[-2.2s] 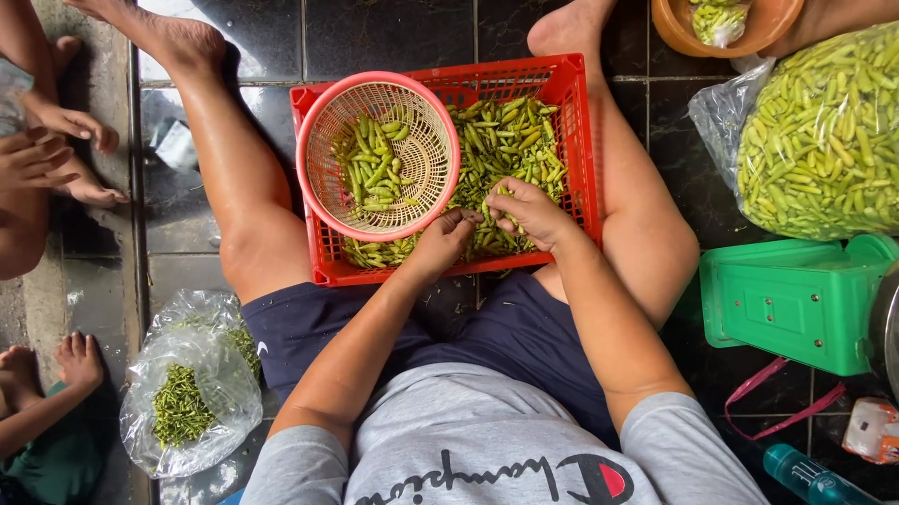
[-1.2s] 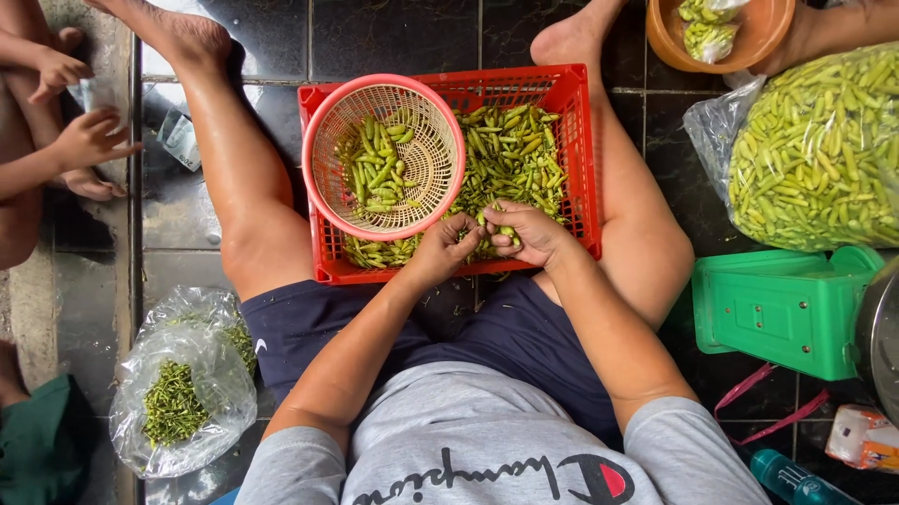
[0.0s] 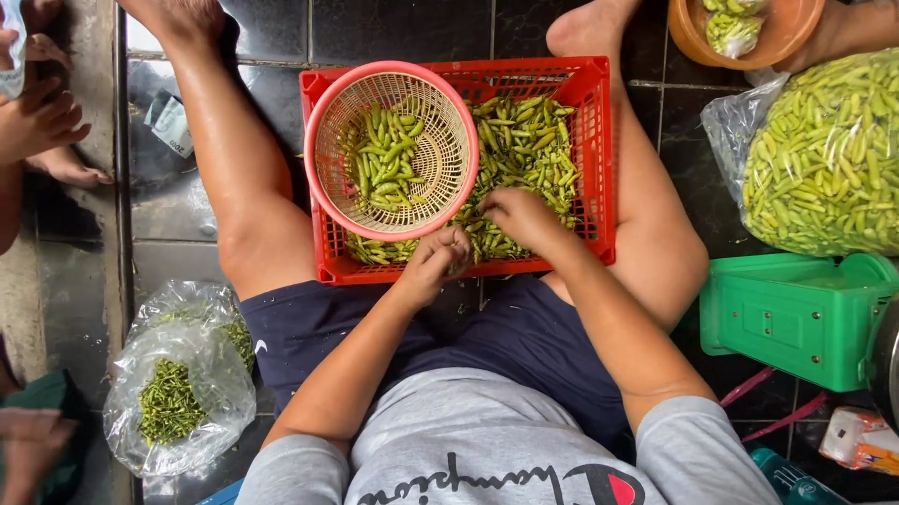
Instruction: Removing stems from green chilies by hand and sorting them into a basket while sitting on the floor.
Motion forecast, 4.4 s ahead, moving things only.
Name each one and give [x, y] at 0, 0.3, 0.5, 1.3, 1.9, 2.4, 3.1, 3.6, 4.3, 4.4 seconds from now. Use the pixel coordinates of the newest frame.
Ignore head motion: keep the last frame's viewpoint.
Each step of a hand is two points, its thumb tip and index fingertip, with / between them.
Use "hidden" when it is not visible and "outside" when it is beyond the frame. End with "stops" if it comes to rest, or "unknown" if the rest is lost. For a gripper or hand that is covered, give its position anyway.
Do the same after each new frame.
left hand: [463, 248]/[463, 258] [450, 253]/[459, 258] [479, 234]/[489, 238] [506, 215]/[502, 224] [504, 208]/[505, 216] [508, 205]/[507, 210] [505, 209]/[504, 216] [519, 213]/[516, 210] [518, 217]/[518, 222] [518, 220]/[518, 225]
right hand: [488, 212]/[484, 206] [488, 231]/[477, 206] [475, 229]/[481, 221] [518, 225]/[518, 217] [521, 216]/[521, 209] [519, 208]/[521, 211] [529, 226]/[526, 210] [524, 223]/[521, 212] [525, 200]/[525, 202] [530, 194]/[527, 196]

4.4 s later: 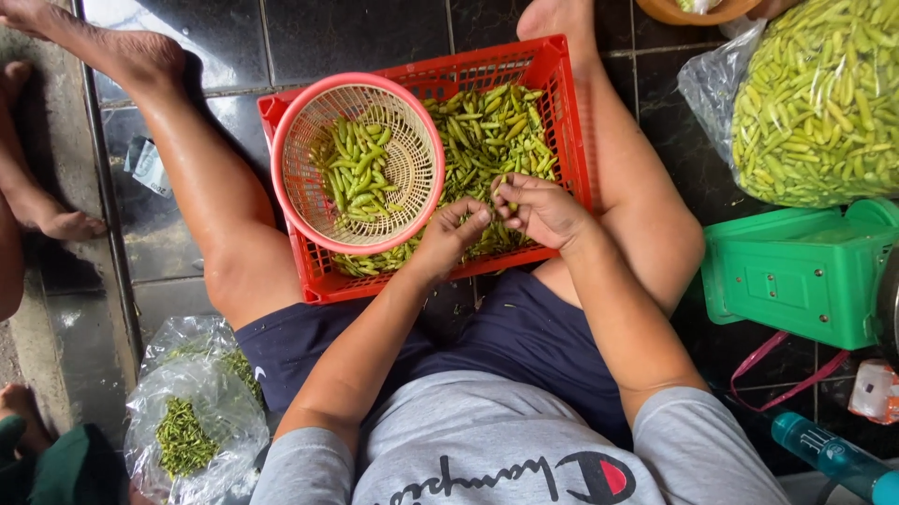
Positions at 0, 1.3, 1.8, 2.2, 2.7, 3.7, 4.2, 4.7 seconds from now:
handful of green chilies: [503, 192] [497, 195] [499, 196] [500, 197] [502, 198] [476, 158] hidden hidden
left hand: [491, 214]/[492, 218] [485, 210]/[493, 216] [483, 210]/[484, 223] [481, 211]/[484, 222] [474, 197]/[478, 207] [485, 217]/[484, 227] [475, 214]/[478, 224] [474, 213]/[479, 222]
right hand: [500, 185]/[498, 188] [502, 202]/[494, 194] [486, 164]/[485, 167] [470, 180]/[477, 176] [484, 186]/[484, 182] [467, 139]/[468, 129] [440, 104]/[427, 83] [434, 178]/[429, 131]

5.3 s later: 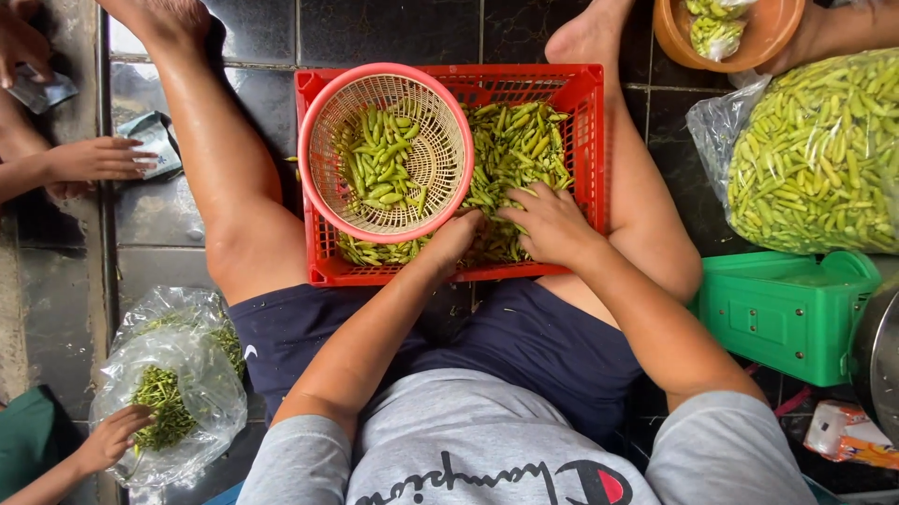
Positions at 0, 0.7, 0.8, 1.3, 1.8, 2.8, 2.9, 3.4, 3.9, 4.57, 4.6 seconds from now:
green chili: hidden hidden hidden [511, 203] [527, 187] hidden hidden hidden hidden hidden hidden
handful of green chilies: hidden hidden hidden hidden [517, 208] hidden hidden [521, 217] [547, 201] [532, 219] [536, 218]
left hand: [486, 219]/[488, 229] [492, 216]/[493, 228] [489, 215]/[492, 228] [495, 206]/[503, 220] [516, 221]/[520, 232] [495, 224]/[502, 227] [497, 222]/[503, 228] [507, 211]/[501, 217] [497, 206]/[494, 217] stops
right hand: [524, 236]/[505, 214] [518, 185]/[513, 166] [520, 200]/[521, 173] [513, 211]/[507, 193] [517, 199]/[515, 188] [520, 235]/[525, 227] [521, 233]/[525, 223] [512, 223]/[516, 214] [535, 210]/[533, 201] [522, 226]/[518, 218] [524, 225]/[521, 217]

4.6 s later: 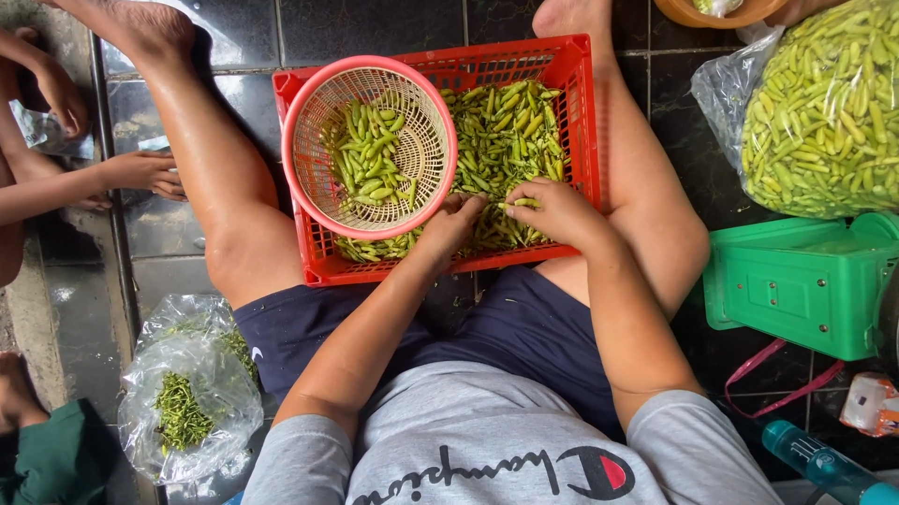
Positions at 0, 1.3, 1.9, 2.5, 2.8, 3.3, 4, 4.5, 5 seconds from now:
handful of green chilies: [524, 202] [534, 169] [517, 200] [514, 194] [518, 195] [506, 196] [489, 178] [493, 179] [497, 188]
left hand: [485, 197]/[484, 204] [477, 212]/[483, 211] [485, 210]/[482, 225] [499, 217]/[495, 238] [497, 216]/[500, 237] [489, 212]/[490, 231] [479, 217]/[489, 222] [474, 211]/[484, 213] [489, 206]/[495, 218]
right hand: [512, 211]/[509, 203] [517, 181]/[513, 172] [510, 203]/[508, 203] [491, 204]/[494, 204] [501, 209]/[500, 203] [490, 205]/[483, 205] [482, 185]/[487, 178] [471, 188]/[484, 181] [497, 188]/[488, 193]

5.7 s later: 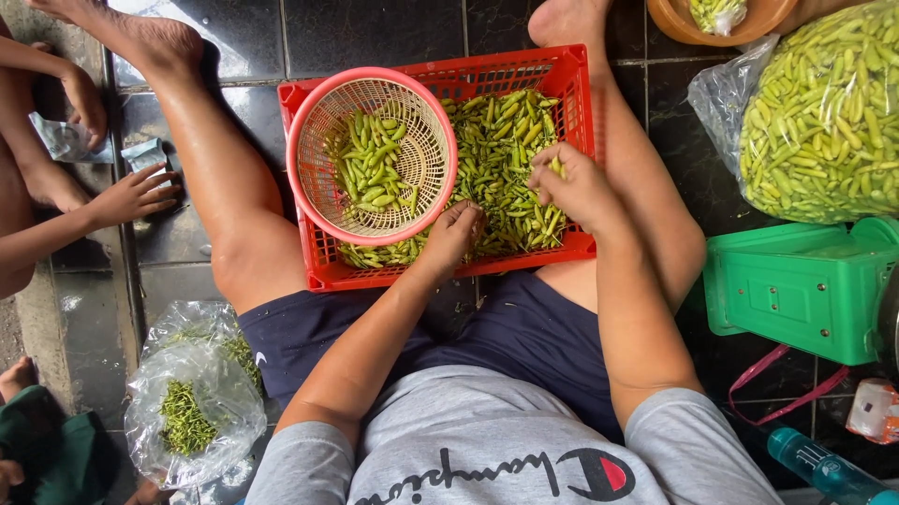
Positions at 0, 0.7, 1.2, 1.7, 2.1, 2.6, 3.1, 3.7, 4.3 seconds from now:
handful of green chilies: [555, 167] [534, 185] [528, 179] [504, 209] [535, 184] [524, 195] [517, 193] [520, 199] [522, 206]
left hand: [477, 208]/[483, 221] [480, 218]/[495, 220] [497, 219]/[505, 231] [487, 212]/[490, 229] [487, 202]/[483, 226] [484, 203]/[485, 218] [496, 213]/[498, 219] stops
right hand: [537, 169]/[532, 163] [523, 196]/[516, 194] [512, 186]/[507, 181] [487, 211]/[488, 206] [518, 186]/[516, 189] [505, 201]/[506, 202] [501, 197]/[500, 206] [523, 203]/[539, 202] [508, 213]/[509, 206]

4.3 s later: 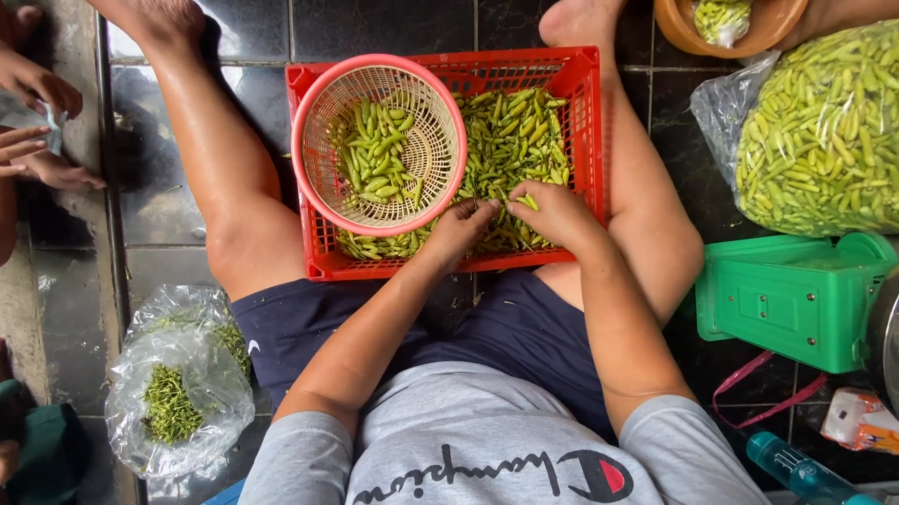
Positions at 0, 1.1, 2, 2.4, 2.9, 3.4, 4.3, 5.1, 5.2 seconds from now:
handful of green chilies: [527, 202] [540, 193] [535, 197] [529, 207] [533, 208] [547, 215] [534, 208] [528, 217] [524, 219]
left hand: [496, 206]/[497, 212] [483, 209]/[491, 213] [510, 217]/[504, 215] [493, 207]/[492, 213] [497, 216]/[493, 221] [493, 216]/[492, 221] [496, 204]/[490, 214] [500, 214]/[496, 218] [498, 211]/[494, 218]
right hand: [513, 208]/[513, 202] [528, 200]/[525, 194] [513, 203]/[513, 203] [508, 216]/[507, 214] [507, 223]/[507, 222] [530, 192]/[527, 204] [523, 213]/[516, 212] [514, 224]/[514, 230] [509, 225]/[513, 229]

